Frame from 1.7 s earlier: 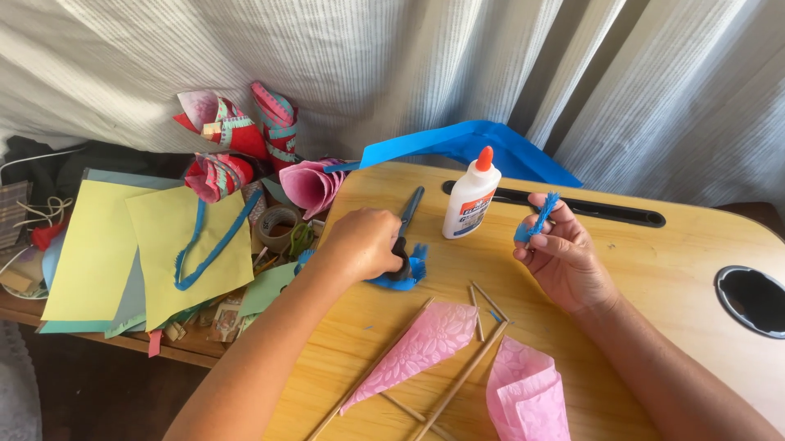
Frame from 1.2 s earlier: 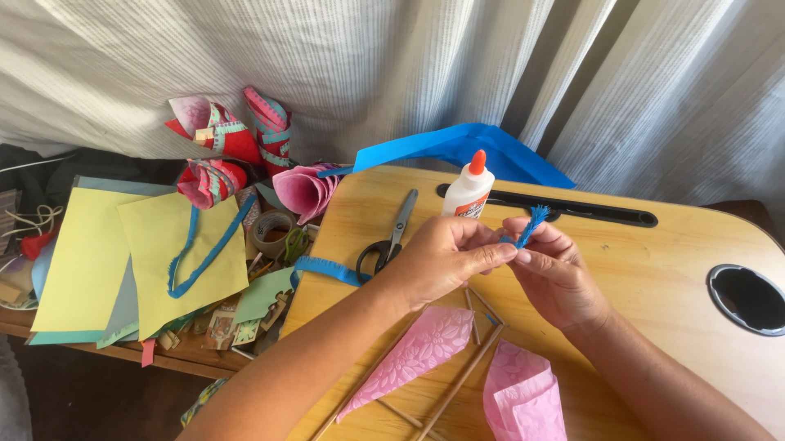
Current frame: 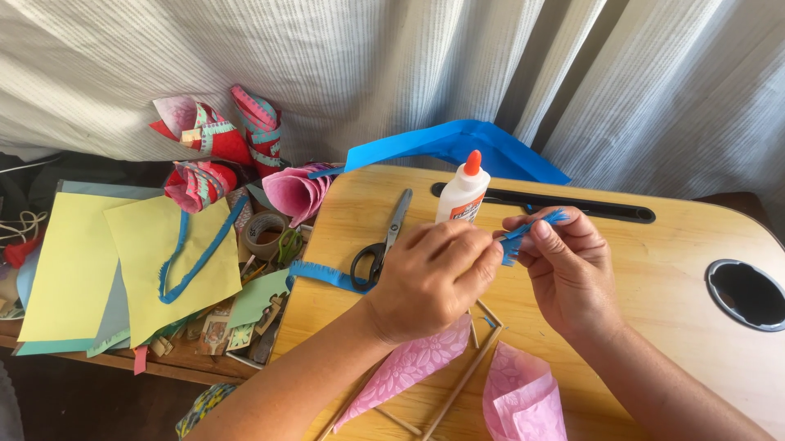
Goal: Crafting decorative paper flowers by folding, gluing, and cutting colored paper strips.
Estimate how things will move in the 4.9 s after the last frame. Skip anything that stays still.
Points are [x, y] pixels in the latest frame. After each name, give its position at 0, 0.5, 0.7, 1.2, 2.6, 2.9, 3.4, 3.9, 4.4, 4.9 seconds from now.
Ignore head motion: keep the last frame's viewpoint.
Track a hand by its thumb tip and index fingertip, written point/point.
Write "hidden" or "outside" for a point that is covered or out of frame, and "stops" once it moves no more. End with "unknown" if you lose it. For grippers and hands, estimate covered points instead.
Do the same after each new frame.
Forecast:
stick wrapped in blue fringed paper: [525, 229] [521, 237] [522, 237] [520, 242] [513, 229] [512, 230] [511, 232] [509, 231] [513, 241] [517, 246]
left hand: [491, 252]/[500, 245] [495, 259]/[500, 259] [495, 256]/[497, 262] [489, 256]/[499, 255] [483, 240]/[490, 256] [483, 235]/[490, 253] [484, 239]/[487, 248] [485, 241]/[487, 249] [490, 251]/[492, 257] [500, 261]/[499, 272]
right hand: [538, 227]/[535, 225] [536, 234]/[536, 235] [537, 236]/[538, 238] [530, 239]/[534, 241] [505, 255]/[532, 201] [504, 256]/[534, 196] [503, 259]/[535, 198] [504, 264]/[538, 197] [514, 258]/[528, 193] [508, 261]/[534, 185]

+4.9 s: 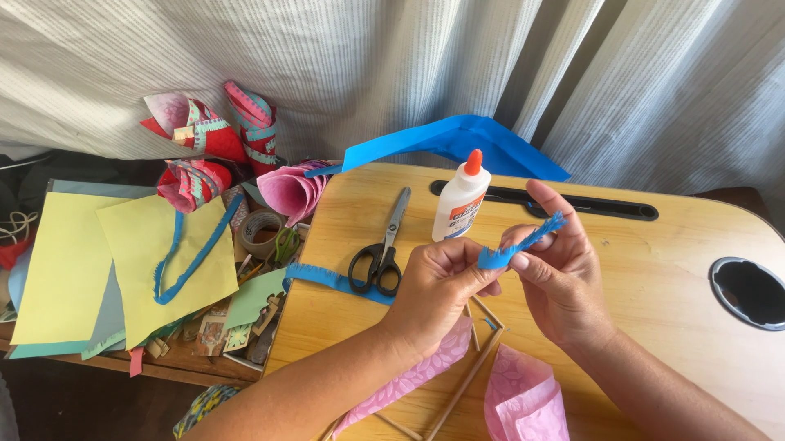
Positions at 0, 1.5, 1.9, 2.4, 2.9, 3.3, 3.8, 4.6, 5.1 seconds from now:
stick wrapped in blue fringed paper: [520, 245] [529, 247] [530, 244] [534, 254] [529, 254] [507, 262] [513, 278] [508, 266] [503, 286]
left hand: [502, 260]/[502, 272] [506, 266]/[498, 272] [506, 265]/[501, 269] [498, 266]/[494, 271] [486, 247]/[480, 250] [490, 247]/[479, 254] [498, 256]/[494, 264] [490, 249]/[487, 250] [491, 255]/[484, 263]
right hand: [510, 261]/[537, 182] [511, 268]/[549, 180] [516, 263]/[547, 181] [516, 269]/[566, 175] [539, 262]/[558, 166] [543, 251]/[527, 178] [523, 273]/[526, 187] [509, 261]/[520, 193] [506, 276]/[504, 207]

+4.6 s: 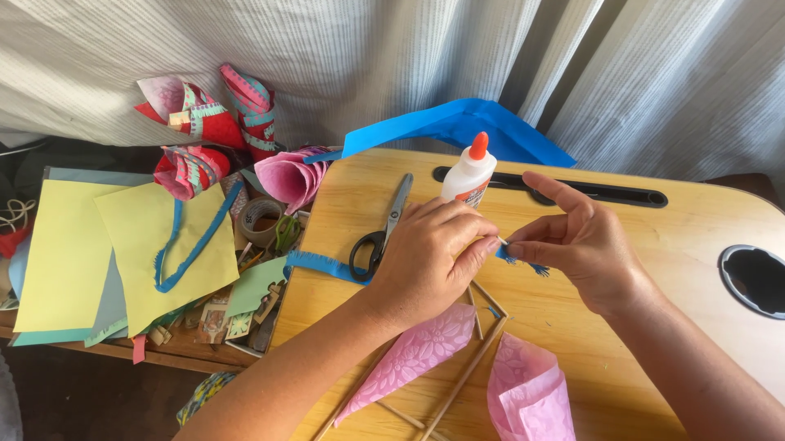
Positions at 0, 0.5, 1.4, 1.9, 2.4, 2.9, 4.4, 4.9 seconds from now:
stick wrapped in blue fringed paper: [513, 255] [507, 276] [492, 261] [492, 265] [483, 264] [492, 276] [495, 276] [493, 267]
left hand: [496, 238]/[492, 239] [496, 244]/[489, 252] [500, 243]/[480, 241] [491, 246]/[467, 253] [488, 246]/[471, 252] [496, 248]/[479, 256] [483, 249]/[482, 250] [471, 245]/[466, 229]
right hand: [513, 251]/[525, 180] [511, 266]/[509, 195] [500, 255]/[526, 170] [497, 254]/[518, 187] [493, 259]/[522, 174] [499, 268]/[507, 189] [489, 270]/[494, 195] [492, 259]/[498, 194]

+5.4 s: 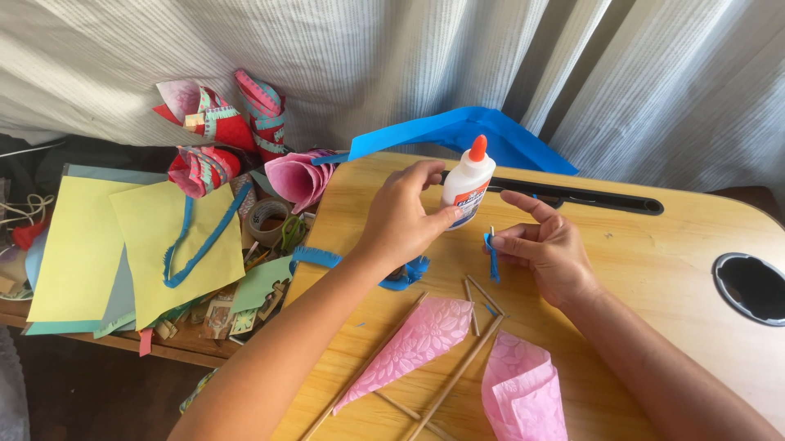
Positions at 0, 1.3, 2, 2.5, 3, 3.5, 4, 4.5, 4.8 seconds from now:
white glue bottle with orange cap: [467, 187] [398, 182] [421, 181] [428, 180] [432, 181] [436, 183] [434, 183] [377, 158] [376, 138]
left hand: [455, 206]/[442, 167] [385, 154]/[391, 160] [440, 181]/[409, 159] [442, 182]/[410, 155] [449, 187]/[417, 154] [454, 190]/[421, 154] [451, 191]/[419, 154] [360, 131]/[322, 121] [357, 134]/[346, 138]
right hand: [491, 246]/[502, 195] [497, 236]/[521, 187] [492, 241]/[514, 187] stops

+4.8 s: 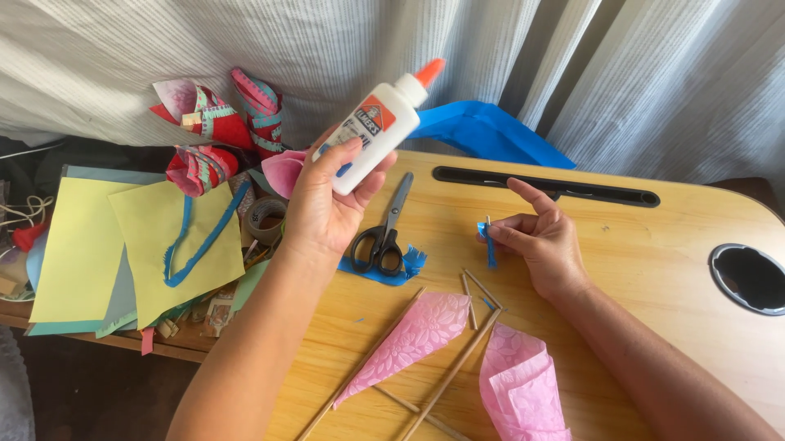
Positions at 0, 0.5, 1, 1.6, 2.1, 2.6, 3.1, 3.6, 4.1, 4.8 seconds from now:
white glue bottle with orange cap: [370, 134] [358, 130] [370, 163] stops
stick wrapped in blue fringed paper: [488, 240] [490, 240] [489, 240] [501, 220] [497, 236] [504, 229] [505, 226] [506, 228] [502, 238] [501, 232]
left hand: [351, 130]/[340, 134] [368, 143]/[359, 125] [391, 181]/[364, 148] [417, 174]/[395, 151] [493, 225]/[484, 210] [509, 248]/[491, 232] [508, 242]/[500, 246] [505, 240]/[501, 248] [501, 246]/[504, 259] [504, 249]/[508, 251]
right hand: [489, 234]/[508, 181] [490, 232]/[508, 181] [491, 232]/[509, 180] [506, 214]/[527, 167] [512, 222]/[547, 168] [517, 223]/[559, 168] [512, 226]/[559, 172] [513, 229]/[541, 174] [513, 235]/[523, 178] [510, 232]/[527, 176]

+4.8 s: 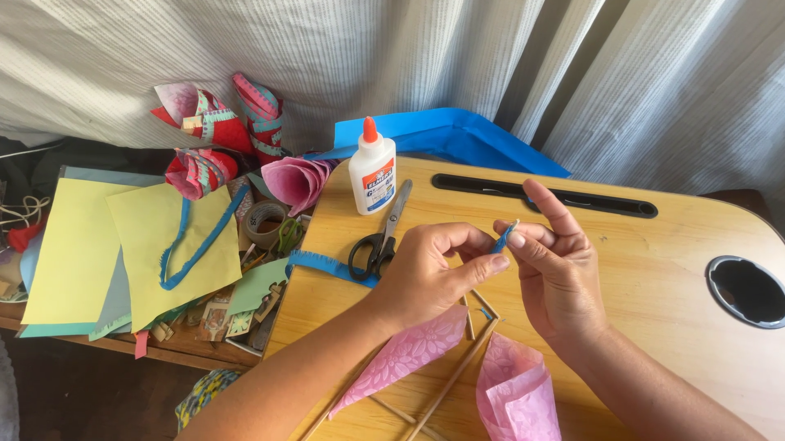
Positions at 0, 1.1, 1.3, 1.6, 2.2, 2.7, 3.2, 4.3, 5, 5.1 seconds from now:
stick wrapped in blue fringed paper: [502, 243] [501, 252] [501, 254] [502, 241] [502, 241] [505, 247] [505, 255] [491, 237] [488, 241] [484, 232]
left hand: [505, 261]/[508, 263] [500, 259]/[504, 272] [503, 261]/[506, 273] [504, 261]/[498, 252] [495, 250]/[490, 258] [492, 257]/[494, 261] [493, 262]/[501, 261] [481, 248]/[481, 250] [479, 232]/[472, 226] [479, 230]/[482, 213]
right hand: [510, 242]/[528, 187] [511, 248]/[517, 189] [511, 249]/[514, 190] [513, 240]/[531, 186] [511, 241]/[527, 189] [514, 245]/[520, 189] [516, 249]/[516, 189] [528, 245]/[517, 171] [499, 248]/[518, 174] [500, 248]/[524, 168]

